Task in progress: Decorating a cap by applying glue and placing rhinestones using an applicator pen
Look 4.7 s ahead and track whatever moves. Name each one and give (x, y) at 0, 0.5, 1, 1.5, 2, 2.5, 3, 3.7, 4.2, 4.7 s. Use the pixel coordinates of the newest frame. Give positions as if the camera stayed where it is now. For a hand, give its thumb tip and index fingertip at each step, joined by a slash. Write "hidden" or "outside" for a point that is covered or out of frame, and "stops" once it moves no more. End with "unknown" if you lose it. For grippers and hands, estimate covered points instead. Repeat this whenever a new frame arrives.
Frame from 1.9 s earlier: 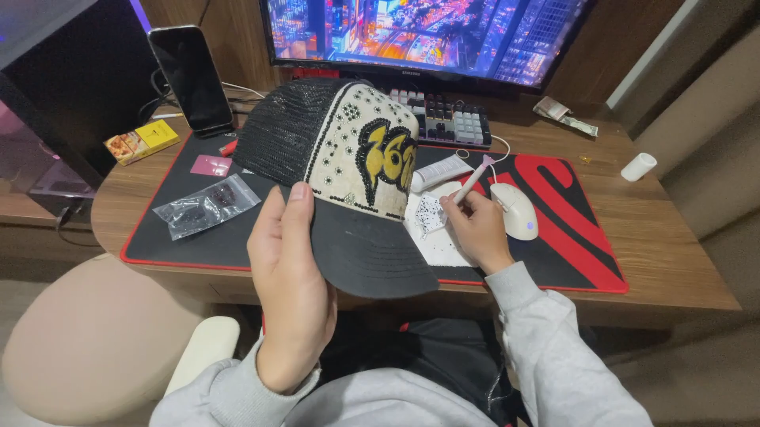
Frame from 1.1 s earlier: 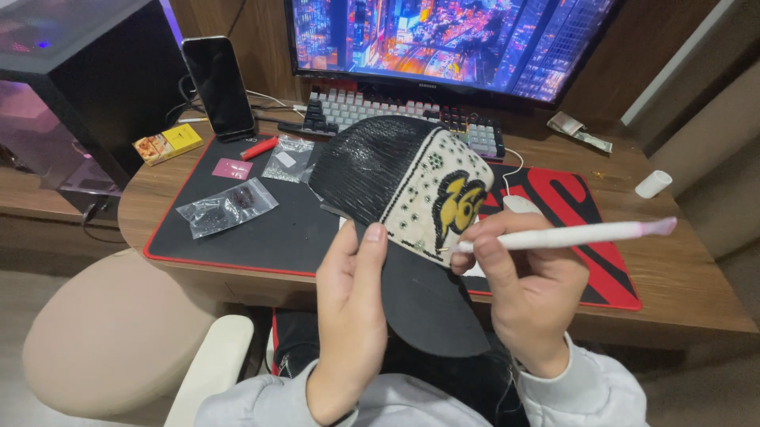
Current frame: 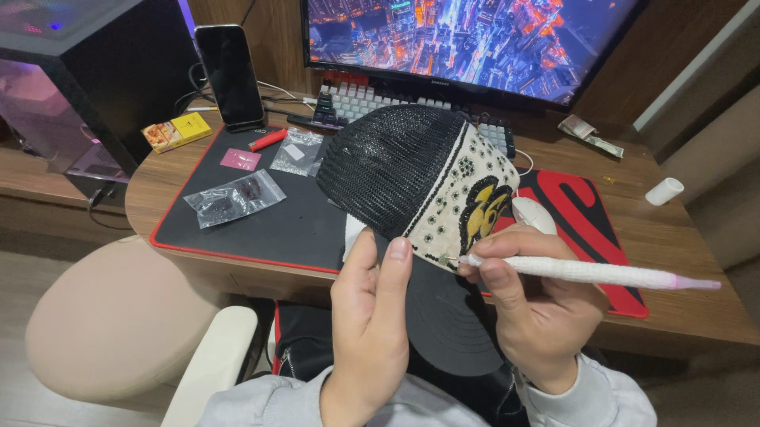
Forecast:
black and cream trucker cap: (422, 219) (422, 219) (422, 218) (423, 217) (427, 223) (431, 217) (357, 160) (337, 153) (341, 157) (348, 161)
white applicator pen with pink end: (588, 272) (587, 273) (585, 272) (584, 271) (587, 266) (635, 185) (511, 189) (490, 192) stops
left hand: (400, 245)/(395, 282) (399, 245)/(385, 286) (400, 244)/(395, 280) (400, 244)/(388, 284) (396, 235)/(387, 274) (381, 217)/(405, 216) (304, 180)/(327, 172) (279, 163)/(308, 152) (286, 165)/(314, 159) (291, 171)/(319, 166)
right hand: (491, 257)/(490, 248) (489, 256)/(487, 250) (488, 257)/(487, 250) (487, 254)/(485, 249) (491, 250)/(490, 246) (596, 165)/(573, 177) (470, 194)/(470, 196) (458, 204)/(459, 210) stops

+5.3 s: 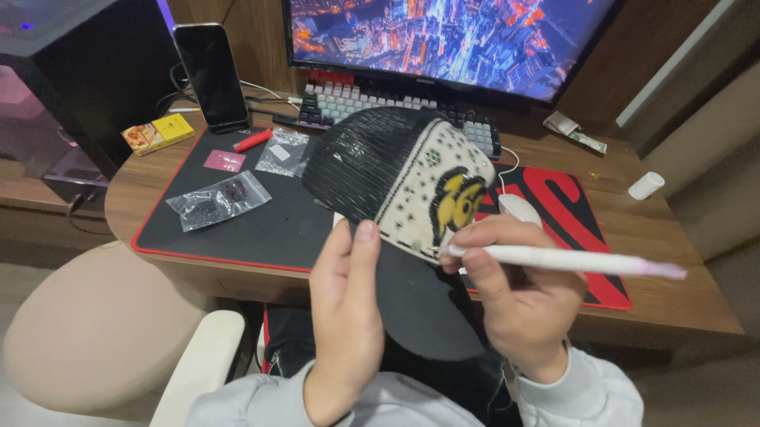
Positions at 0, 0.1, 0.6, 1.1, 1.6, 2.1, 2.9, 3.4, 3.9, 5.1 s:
black and cream trucker cap: (404, 213) (403, 214) (403, 215) (402, 215) (408, 224) (409, 225) (190, 106) (184, 136) (198, 240) (255, 260)
white applicator pen with pink end: (563, 260) (565, 273) (561, 286) (558, 289) (569, 270) (563, 251) (463, 239) (455, 256) stops
metal tweezers: (328, 210) (328, 210) (328, 210) (328, 210) (328, 210) (328, 210) (328, 210) (328, 210) (328, 210) (464, 211)
left hand: (364, 229)/(371, 260) (368, 236)/(366, 274) (373, 241)/(373, 280) (372, 242)/(368, 284) (370, 234)/(359, 281) (365, 219)/(376, 246) (120, 141)/(151, 107) (128, 179)/(153, 146) (153, 306)/(167, 263) (209, 306)/(225, 271)
right hand: (473, 248)/(466, 239) (473, 256)/(465, 247) (467, 260)/(463, 250) (461, 261)/(459, 253) (482, 249)/(473, 243) (481, 224)/(488, 217) (477, 224)/(463, 219) (449, 218)/(446, 210) (381, 217)/(382, 215) (451, 216)/(454, 224)

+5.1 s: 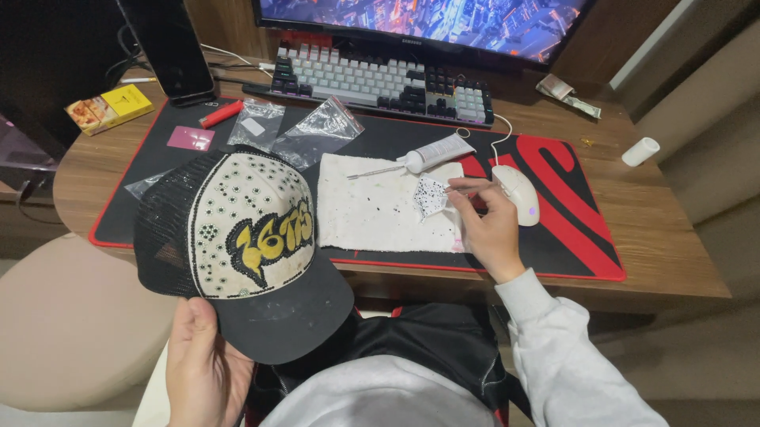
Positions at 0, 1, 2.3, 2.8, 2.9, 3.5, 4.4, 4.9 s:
black and cream trucker cap: (243, 249) (242, 247) (400, 266) (391, 265) (391, 264) (233, 207) (246, 219) (292, 248)
metal tweezers: (470, 187) (458, 193) (530, 412) (529, 398) (540, 379) (471, 182) (460, 176) (465, 186)
left hand: (195, 303)/(211, 262) (196, 299)/(213, 266) (339, 288)/(336, 326) (338, 279)/(360, 297) (337, 272)/(347, 300) (177, 252)/(202, 223) (194, 254)/(219, 239) (240, 255)/(242, 272)
right hand: (453, 192)/(455, 201) (442, 200)/(453, 215) (484, 355)/(482, 350) (458, 330)/(470, 330) (470, 322)/(477, 322) (453, 189)/(454, 184) (447, 177)/(449, 179) (439, 186)/(438, 183)

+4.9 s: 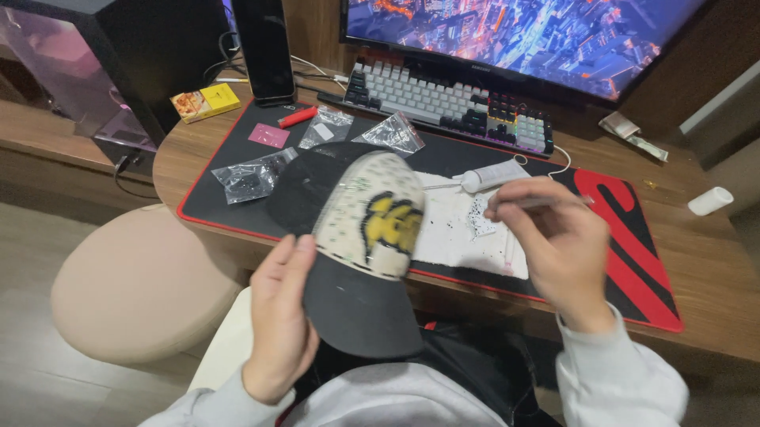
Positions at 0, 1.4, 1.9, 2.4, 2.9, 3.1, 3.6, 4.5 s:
black and cream trucker cap: (354, 243) (464, 284) (464, 284) (465, 283) (464, 283) (464, 282) (461, 284) (457, 283)
metal tweezers: (540, 202) (591, 356) (590, 355) (592, 354) (593, 357) (590, 354) (584, 353) (579, 358)
left hand: (308, 243)/(308, 259) (432, 266)/(375, 312) stops
right hand: (501, 204)/(500, 200) (517, 334)/(517, 328) (517, 328)/(514, 328) (517, 328)/(519, 329) (522, 335)/(520, 334) (519, 325)/(520, 330) (520, 331)/(518, 330) (519, 331)/(507, 338)

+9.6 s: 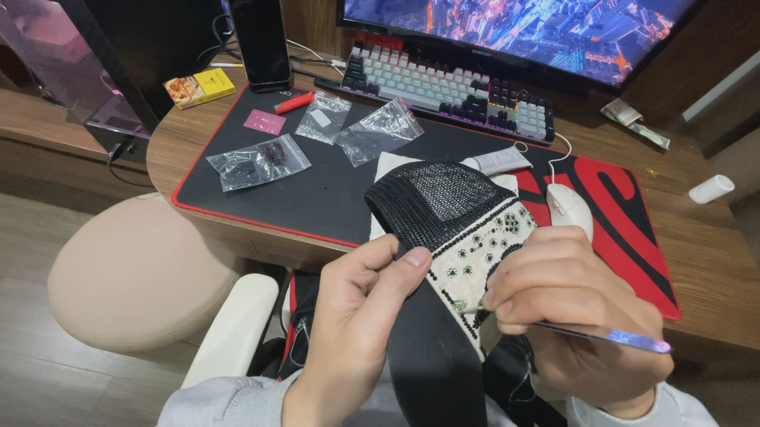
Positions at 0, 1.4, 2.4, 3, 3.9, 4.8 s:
black and cream trucker cap: (451, 269) (449, 268) (326, 173) (323, 179) (348, 171) (368, 194)
white applicator pen with pink end: hidden hidden (516, 231) (516, 231) (546, 197) (540, 188)
metal tweezers: (572, 330) (568, 322) (539, 223) hidden hidden (569, 251)
left hand: (422, 254)/(368, 299) (422, 250)/(371, 297) (259, 186)/(285, 167) (261, 193)/(281, 202) (296, 204)/(315, 186) (317, 211)/(342, 201)
right hand: (517, 308)/(508, 313) (519, 300)/(503, 305) (536, 251)/(552, 251) (515, 236)/(512, 238) (518, 197)/(520, 184) (499, 201)/(499, 209)

